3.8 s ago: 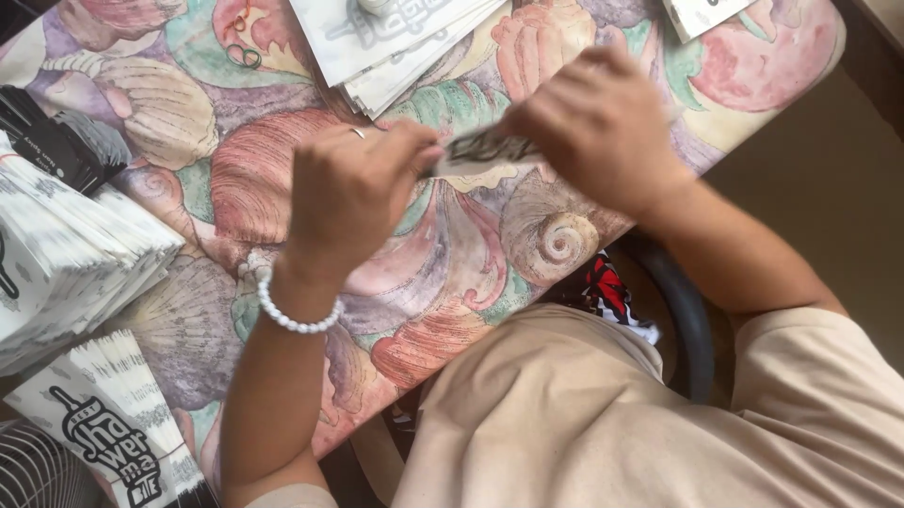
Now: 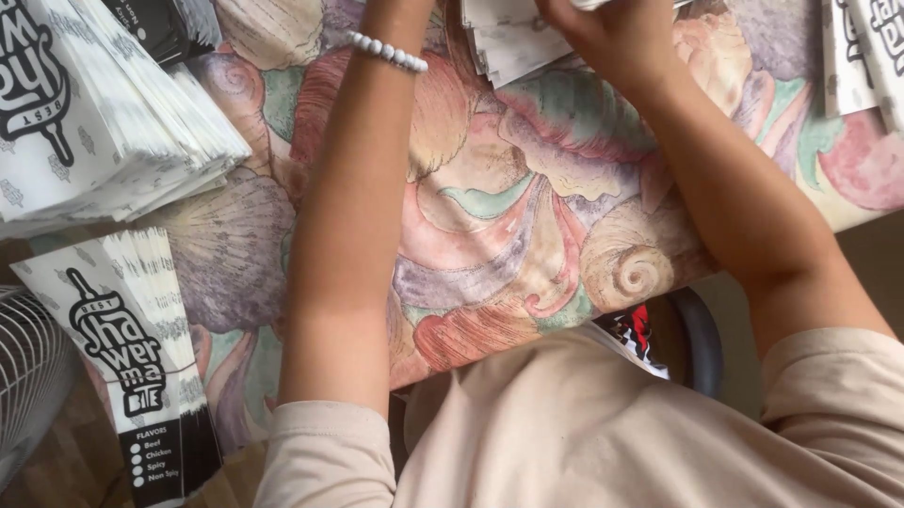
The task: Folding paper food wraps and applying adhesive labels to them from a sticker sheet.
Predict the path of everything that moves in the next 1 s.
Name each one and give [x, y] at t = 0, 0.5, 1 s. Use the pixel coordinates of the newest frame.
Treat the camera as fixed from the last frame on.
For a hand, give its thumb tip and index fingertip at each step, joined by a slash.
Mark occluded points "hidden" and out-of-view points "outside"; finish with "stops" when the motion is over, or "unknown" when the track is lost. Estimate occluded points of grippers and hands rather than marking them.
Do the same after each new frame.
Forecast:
flat printed paper wrap sheet: [520, 25] [582, 31] [512, 23]

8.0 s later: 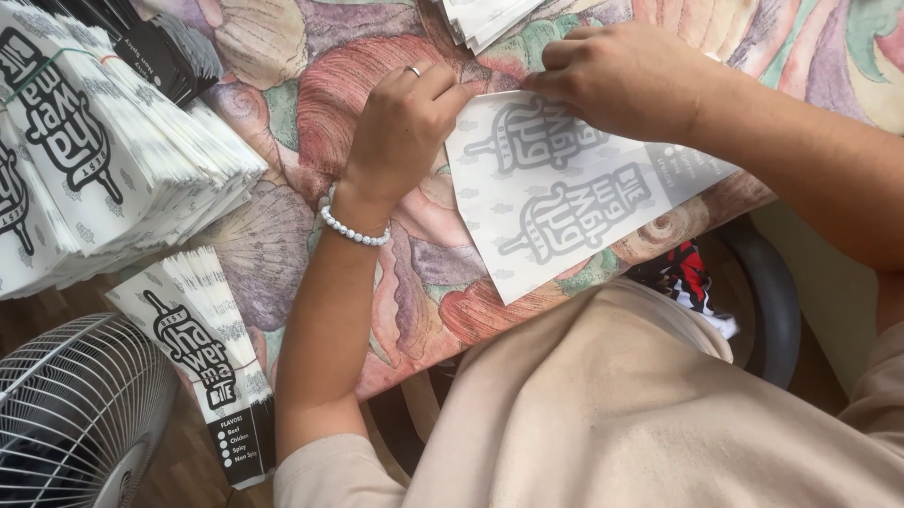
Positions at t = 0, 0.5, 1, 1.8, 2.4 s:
left hand: [475, 90]/[453, 106] [475, 100]/[452, 112] [405, 87]/[406, 110] [475, 130]/[493, 95] [476, 135]/[527, 93]
right hand: [554, 103]/[521, 93] [538, 105]/[518, 96] [547, 98]/[500, 91] [664, 62]/[629, 65] [664, 83]/[595, 85]

